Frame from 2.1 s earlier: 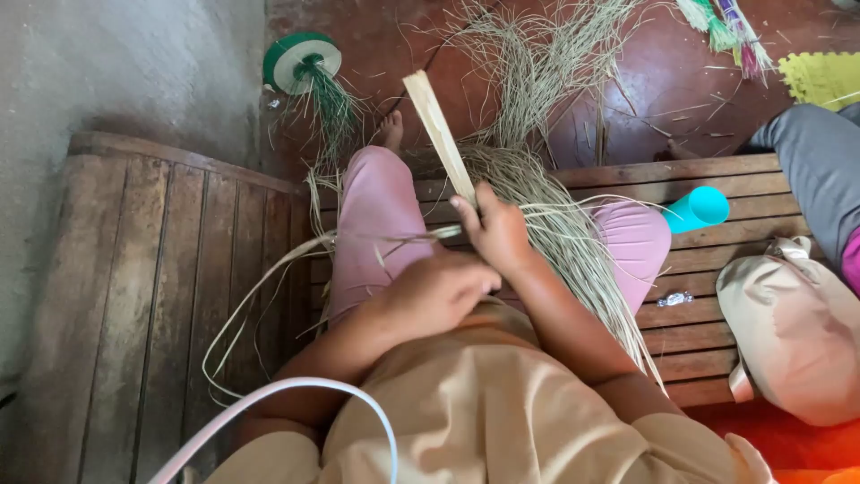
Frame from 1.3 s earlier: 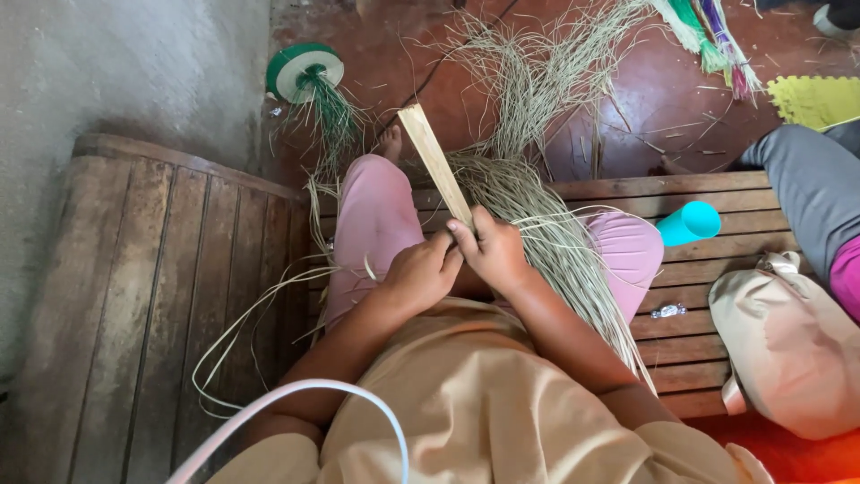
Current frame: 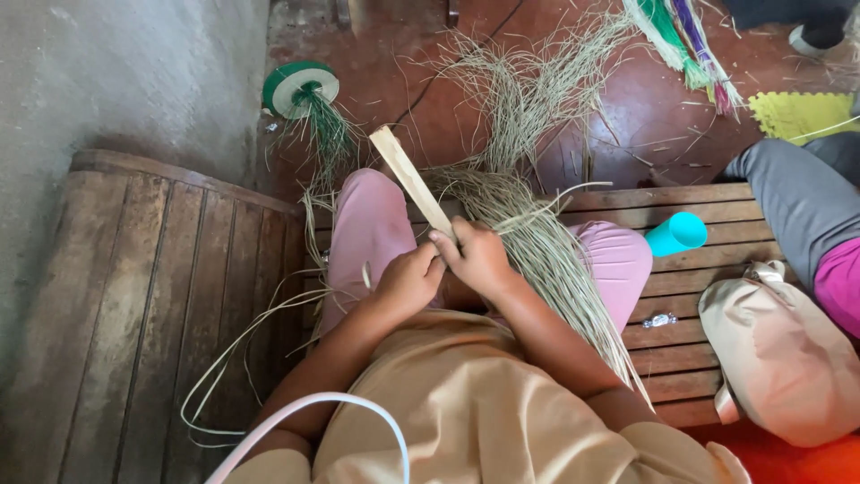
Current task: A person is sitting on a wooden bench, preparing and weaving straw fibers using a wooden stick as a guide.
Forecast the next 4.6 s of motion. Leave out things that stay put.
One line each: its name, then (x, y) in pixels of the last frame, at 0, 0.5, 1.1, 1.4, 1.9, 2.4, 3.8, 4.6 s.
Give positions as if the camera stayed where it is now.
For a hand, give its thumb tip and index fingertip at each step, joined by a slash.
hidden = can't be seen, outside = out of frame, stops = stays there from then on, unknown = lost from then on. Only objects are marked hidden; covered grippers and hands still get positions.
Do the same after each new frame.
flat wooden stick: (430, 207) (446, 196) (520, 170) (418, 229) (428, 209) (506, 146) (510, 158) (431, 209)
left hand: (441, 260)/(438, 261) (442, 278)/(440, 280) (440, 274)/(439, 275) (432, 261)/(431, 269) (435, 268)/(432, 270) (428, 269)/(425, 271) (435, 276)/(432, 277) (438, 273)/(435, 271)
right hand: (434, 239)/(452, 235) (441, 218)/(460, 217) (510, 181)/(512, 196) (425, 251)/(442, 253) (431, 227)/(451, 230) (498, 163)/(519, 172) (501, 173)/(522, 181) (434, 233)/(452, 234)

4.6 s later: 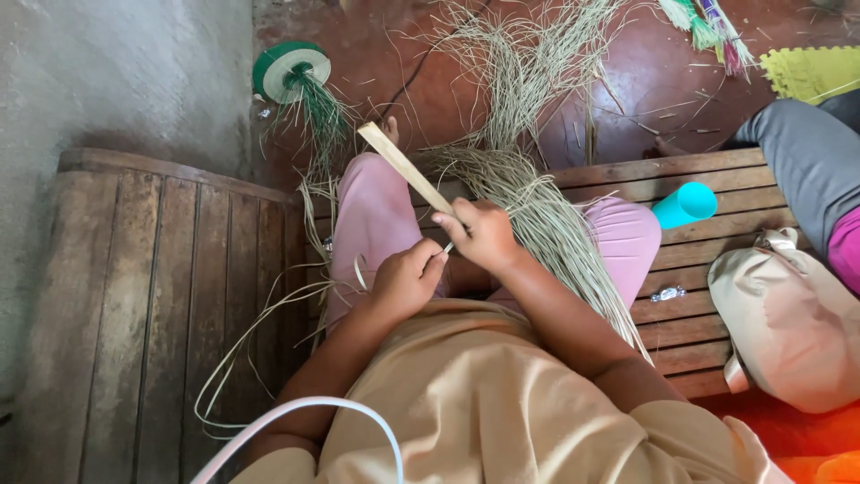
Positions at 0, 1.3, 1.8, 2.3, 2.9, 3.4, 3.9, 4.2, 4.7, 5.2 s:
flat wooden stick: (433, 195) (511, 139) (430, 205) (414, 196) (519, 116) (423, 181) (452, 151) (512, 116) (419, 200) (434, 163)
right hand: (436, 220)/(455, 220) (501, 157)/(527, 165) (435, 230)/(454, 227) (422, 220)/(443, 216) (510, 133)/(534, 139) (427, 215)/(445, 214) (451, 177)/(473, 173) (502, 137)/(524, 141) (425, 231)/(446, 228) (439, 191)/(462, 182)

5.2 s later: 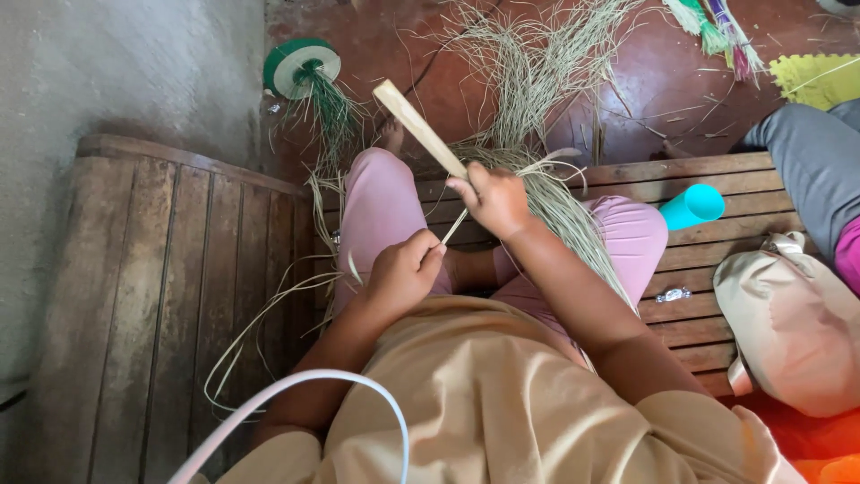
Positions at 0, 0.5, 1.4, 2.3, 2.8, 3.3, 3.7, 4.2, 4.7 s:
flat wooden stick: (445, 157) (499, 123) (468, 171) (507, 118) (577, 103) (443, 162) (511, 121) (445, 152) (497, 141)
small bunch of straw strands: (384, 276) (362, 269) (382, 277) (373, 274) (365, 258) (384, 262) (369, 281) (380, 252) (388, 277)
left hand: (441, 253)/(437, 256) (416, 255)/(416, 256) (479, 243)/(476, 228) (442, 248)/(445, 244) (425, 235)/(427, 229) (461, 232)/(453, 237) (429, 260)/(429, 257) (446, 225)/(441, 222) (467, 260)/(465, 260)
right hand: (450, 185)/(472, 178) (497, 149)/(521, 151) (468, 208)/(492, 204) (502, 144)/(525, 146) (566, 112)/(567, 127) (450, 192)/(475, 189) (503, 145)/(529, 145) (444, 189)/(461, 181) (489, 160)/(510, 170)

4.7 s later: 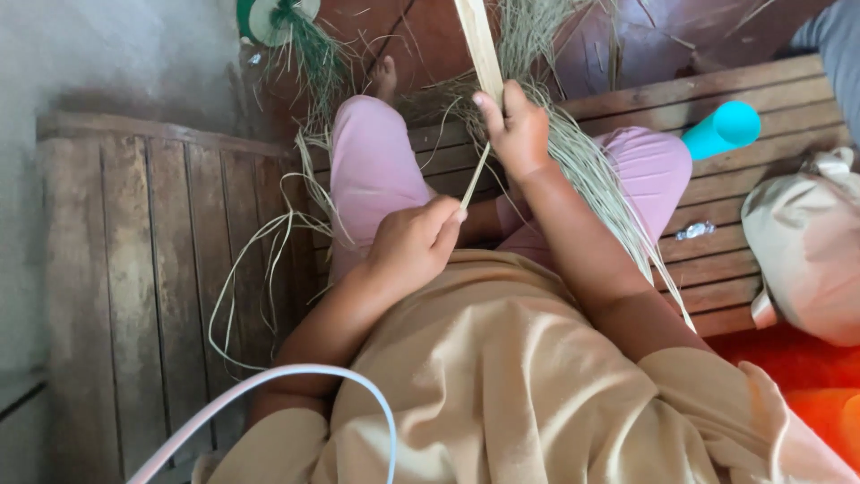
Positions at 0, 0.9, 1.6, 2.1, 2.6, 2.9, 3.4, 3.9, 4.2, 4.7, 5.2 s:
flat wooden stick: (488, 74) (434, 107) (493, 95) (448, 84) (442, 98) (447, 92) (452, 127) (457, 126) (492, 116) (481, 120) (458, 103)
small bunch of straw strands: (376, 242) (390, 208) (369, 224) (375, 177) (373, 178) (371, 178) (377, 185) (380, 182) (344, 153) (369, 156) (383, 179)
left hand: (457, 219)/(455, 219) (456, 181)/(442, 189) (446, 205)/(451, 209) (438, 140)/(445, 141) (440, 148)/(446, 150) (433, 153)/(437, 150) (444, 168)/(444, 164) (443, 159)/(447, 154) (392, 138)/(400, 133) (427, 147)/(428, 151) (455, 176)/(457, 180)
right hand: (479, 98)/(505, 108) (446, 148)/(459, 145) (484, 106)/(491, 126) (455, 140)/(451, 119) (458, 129)/(446, 108) (442, 152)/(446, 104) (458, 138)/(452, 173) (472, 148)/(476, 194) (508, 143)/(499, 190) (468, 147)/(462, 162) (449, 123)/(464, 127)

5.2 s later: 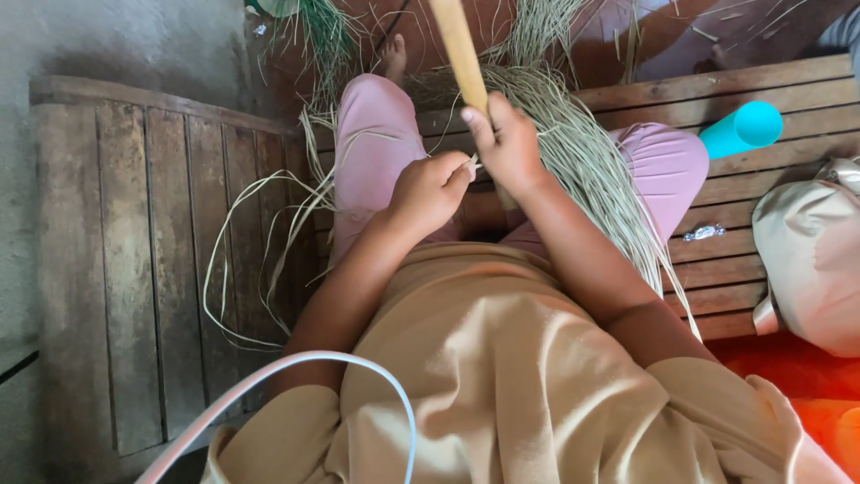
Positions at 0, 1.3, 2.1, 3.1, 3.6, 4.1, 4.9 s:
flat wooden stick: (474, 93) (465, 92) (518, 105) (486, 89) (533, 98) (482, 89) (463, 94)
small bunch of straw strands: (392, 168) (391, 170) (368, 192) (395, 185) (345, 146) (392, 164) (384, 174)
left hand: (468, 170)/(469, 173) (468, 171)/(459, 180) (445, 185)/(456, 196) (475, 182)/(474, 187) (392, 106)/(406, 117) (472, 158)/(462, 172) (466, 173)/(459, 176)
right hand: (464, 113)/(479, 118) (466, 132)/(481, 142) (516, 112)/(513, 118) (481, 118)/(489, 134) (525, 104)/(518, 123) (480, 123)/(492, 135) (466, 130)/(479, 135)

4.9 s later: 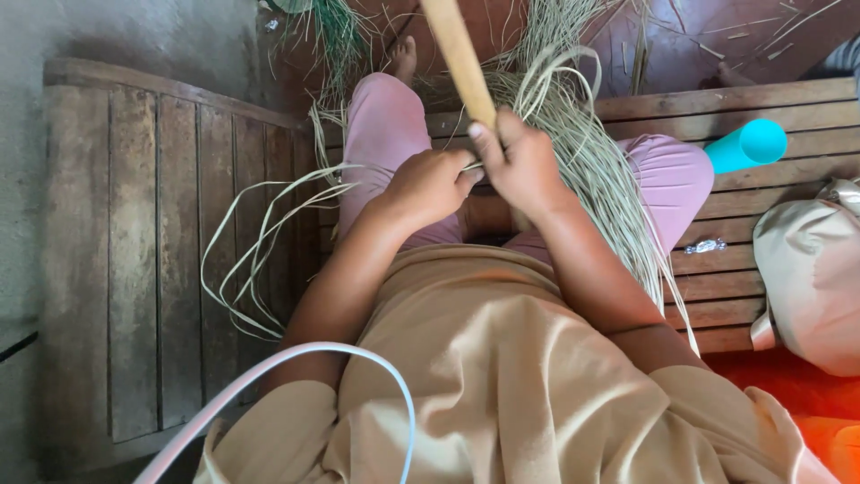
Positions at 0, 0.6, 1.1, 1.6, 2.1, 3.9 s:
flat wooden stick: (474, 97) (469, 109) (542, 78) (487, 115) (605, 99) hidden
small bunch of straw strands: (392, 172) (474, 155) (463, 85) (495, 96) (557, 125) (469, 23)
left hand: (474, 175)/(466, 178) (470, 158)/(466, 168) (390, 67)/(403, 77) outside/(490, 0) (403, 173)/(423, 154) (375, 126)/(377, 114)
right hand: (475, 133)/(488, 138) (478, 146)/(465, 160) (541, 113)/(542, 128) (484, 139)/(465, 152) (635, 50)/(612, 66) outside/(679, 1)

